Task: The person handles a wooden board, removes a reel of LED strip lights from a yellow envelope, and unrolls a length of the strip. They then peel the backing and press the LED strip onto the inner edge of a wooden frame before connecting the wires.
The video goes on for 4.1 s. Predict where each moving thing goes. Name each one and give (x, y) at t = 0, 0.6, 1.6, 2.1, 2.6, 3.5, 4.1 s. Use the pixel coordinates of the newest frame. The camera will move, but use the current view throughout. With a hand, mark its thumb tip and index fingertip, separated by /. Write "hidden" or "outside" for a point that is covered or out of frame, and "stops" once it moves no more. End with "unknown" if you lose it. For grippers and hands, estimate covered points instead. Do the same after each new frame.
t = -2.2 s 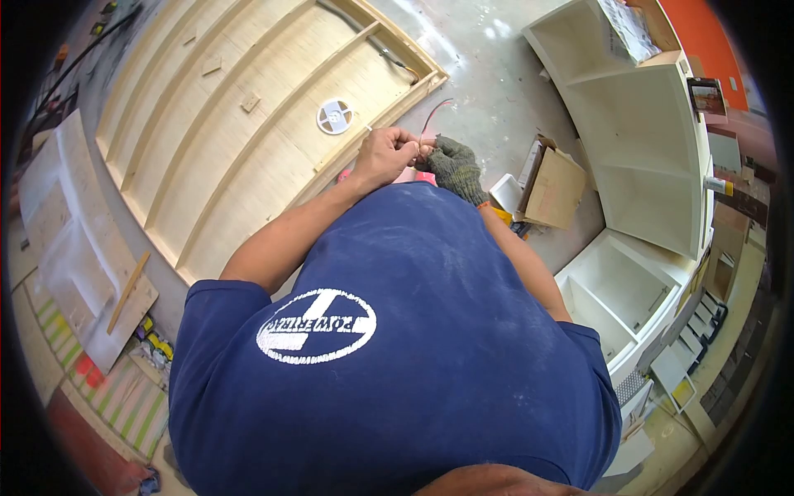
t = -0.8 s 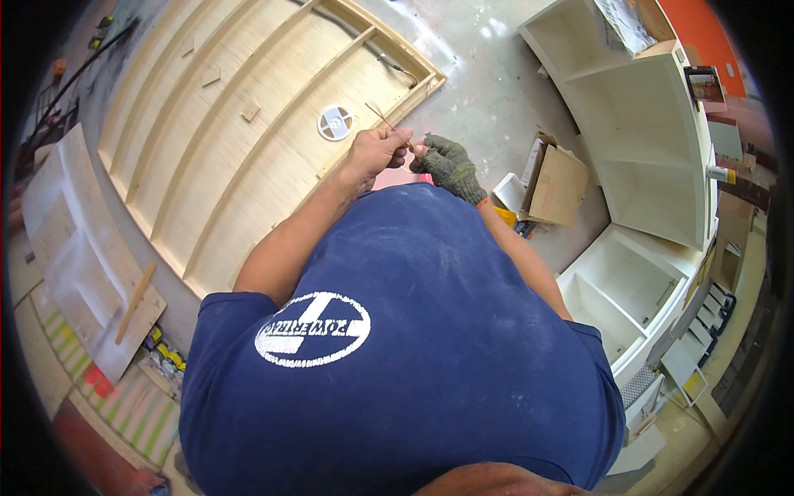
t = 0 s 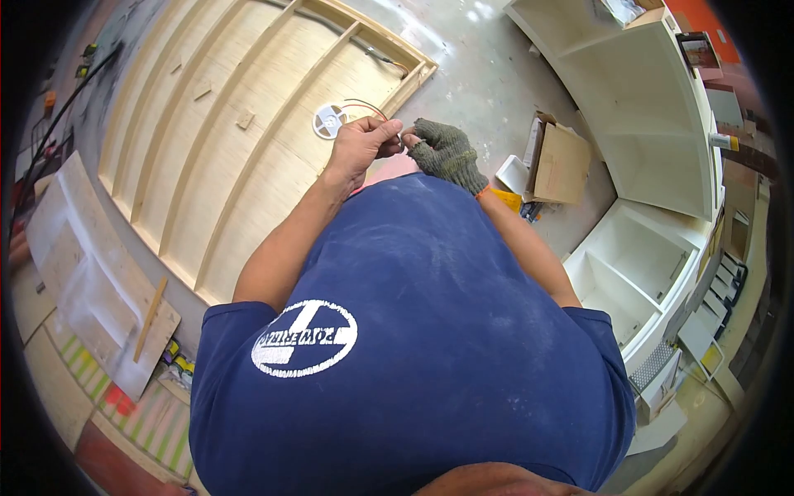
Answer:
left hand: (395, 122)/(390, 132) (405, 131)/(400, 141) (407, 136)/(400, 146) stops
right hand: (409, 140)/(408, 135) (404, 146)/(405, 150) (406, 149)/(410, 158) (407, 150)/(410, 159) (409, 151)/(411, 160) (409, 149)/(410, 155) (408, 150)/(408, 147)

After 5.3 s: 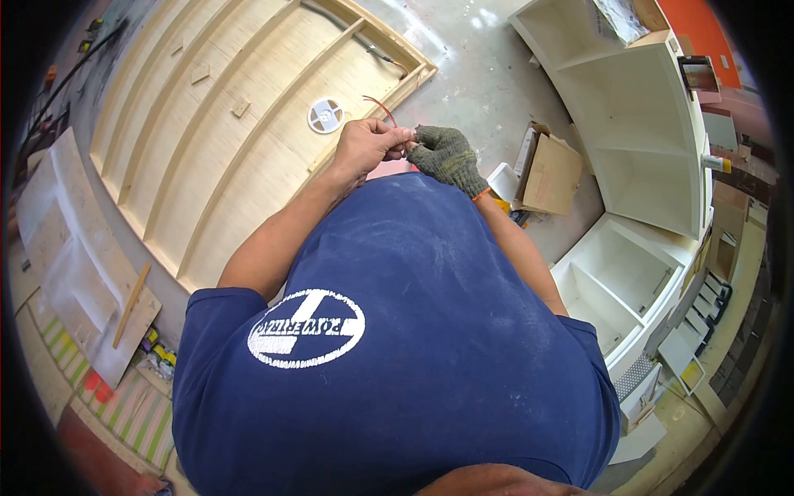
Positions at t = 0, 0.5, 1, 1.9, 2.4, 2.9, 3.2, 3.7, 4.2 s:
LED strip with red and black lead wires: (409, 140) (411, 138) (411, 135) (402, 118) (347, 64) (350, 125) (347, 127) (337, 125) (308, 90)
left hand: (409, 131)/(400, 139) (412, 128)/(404, 137) (410, 129)/(406, 132) (391, 101)/(392, 101) (294, 24)/(296, 22) (407, 168)/(411, 155) (339, 160)/(343, 146) (344, 136)/(346, 126) (285, 113)/(286, 108)
right hand: (409, 146)/(410, 144) (407, 145)/(411, 137) (410, 140)/(419, 138) (424, 126)/(421, 136) (449, 133)/(447, 137) (394, 141)/(397, 132) (376, 140)/(378, 141) (332, 126)/(335, 122) (302, 64)/(309, 64)

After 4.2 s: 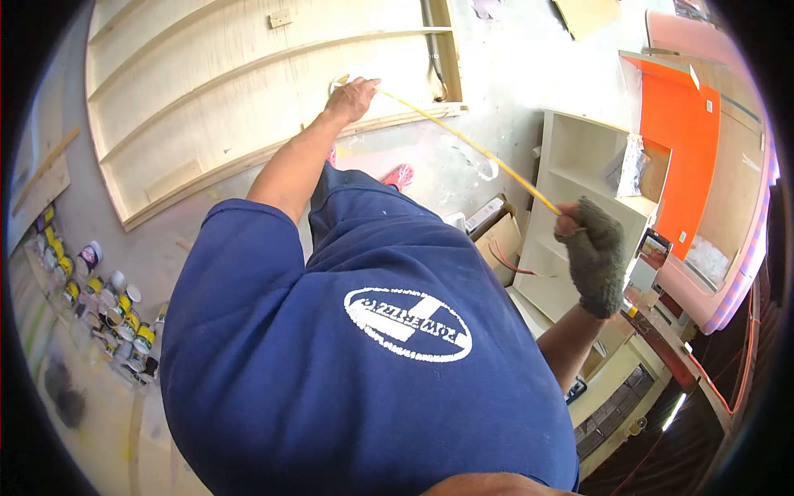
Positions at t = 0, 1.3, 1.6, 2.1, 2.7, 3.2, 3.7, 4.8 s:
LED strip with red and black lead wires: (465, 139) (459, 145) (436, 141) (388, 144) (382, 129) (403, 115) (414, 112) (425, 115)
left hand: (373, 94)/(374, 88) (456, 151)/(454, 148) (418, 142)/(417, 139) (330, 151)/(328, 143) (325, 135)/(324, 129) (359, 132)/(353, 123) (442, 119)/(444, 114) (455, 115)/(454, 114)
right hand: (565, 218)/(558, 210) (485, 150)/(480, 145) (467, 145)/(465, 142) (432, 142)/(428, 139) (424, 119)/(419, 118) (443, 116)/(443, 117) (447, 115)/(445, 117) (476, 103)/(471, 105)

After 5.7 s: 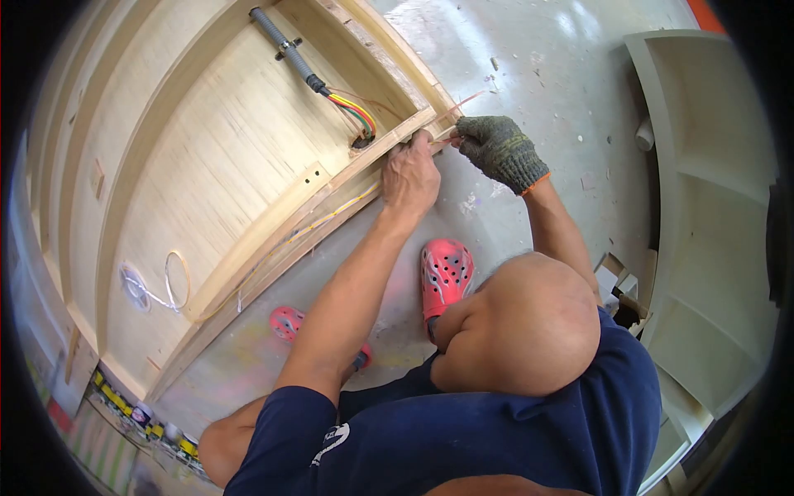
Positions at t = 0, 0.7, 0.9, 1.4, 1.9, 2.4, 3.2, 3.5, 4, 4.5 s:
LED strip with red and black lead wires: (329, 216) (321, 223) (319, 217) (317, 220) (314, 223) (320, 220) (324, 216) stops
left hand: (427, 146)/(426, 138) (404, 163)/(403, 151) (393, 173)/(393, 159) (398, 190)/(387, 165) (400, 206)/(378, 167) (412, 182)/(406, 155) (419, 178)/(407, 153) (420, 175)/(408, 152) (418, 178)/(408, 152) (425, 173)/(415, 145)
right hand: (462, 145)/(459, 136) (463, 123)/(460, 117) (467, 120)/(467, 115) (458, 129)/(460, 122) (436, 137)/(439, 133) (439, 139)/(441, 131) (442, 135)/(443, 129) unknown

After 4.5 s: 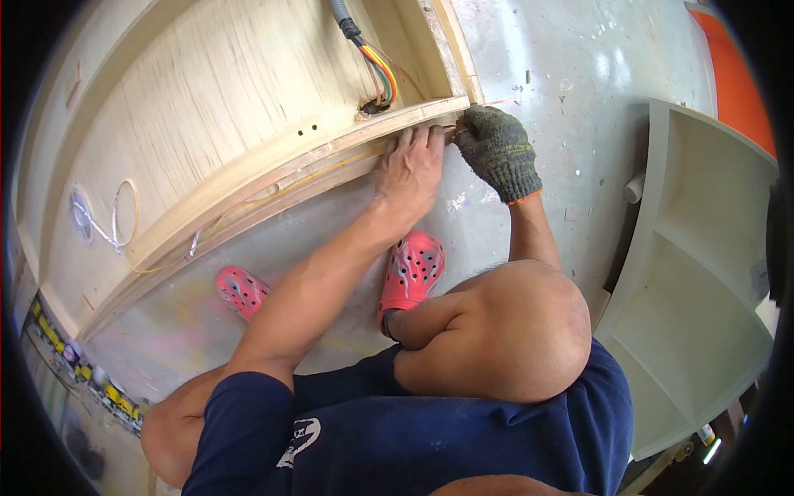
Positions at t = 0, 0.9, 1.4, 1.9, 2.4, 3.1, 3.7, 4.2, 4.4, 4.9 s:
LED strip with red and black lead wires: (314, 175) (287, 190) (279, 197) (280, 197) (282, 193) (282, 195) (286, 188) (288, 185) stops
left hand: (433, 162)/(433, 130) (375, 175)/(371, 151) (366, 179)/(360, 156) (365, 179)/(361, 154) (369, 182)/(364, 153) (365, 178)/(361, 154) (375, 187)/(362, 155) stops
right hand: (463, 130)/(467, 124) (467, 130)/(471, 127) (480, 124)/(481, 120) (465, 130)/(469, 125) (463, 131)/(467, 125) (455, 134)/(457, 127) (451, 123)/(457, 125) (449, 120)/(457, 123) stops

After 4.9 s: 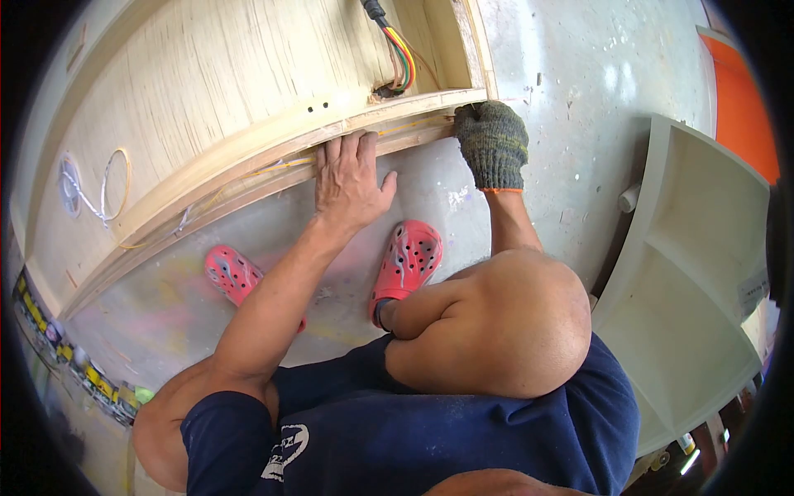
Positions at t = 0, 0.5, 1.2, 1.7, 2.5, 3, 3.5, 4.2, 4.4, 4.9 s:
LED strip with red and black lead wires: (296, 162) (296, 163) (307, 159) (312, 155) (326, 155) (328, 153) (326, 152) (291, 172) (292, 171) (309, 162)
left hand: (389, 174)/(374, 134) (389, 173)/(374, 134) (421, 159)/(413, 126) (432, 152)/(431, 123) (430, 159)/(442, 119) (432, 154)/(442, 121) (429, 164)/(435, 124) (378, 172)/(377, 137) (385, 172)/(383, 136) (431, 160)/(430, 127)
right hand: (462, 109)/(475, 117) (465, 111)/(471, 114) (461, 110)/(472, 114) (464, 108)/(473, 114) (496, 133)/(494, 124) (491, 137)/(491, 132) (488, 136)/(490, 127) (485, 136)/(487, 130) (483, 137)/(486, 127) (481, 131)/(486, 122)

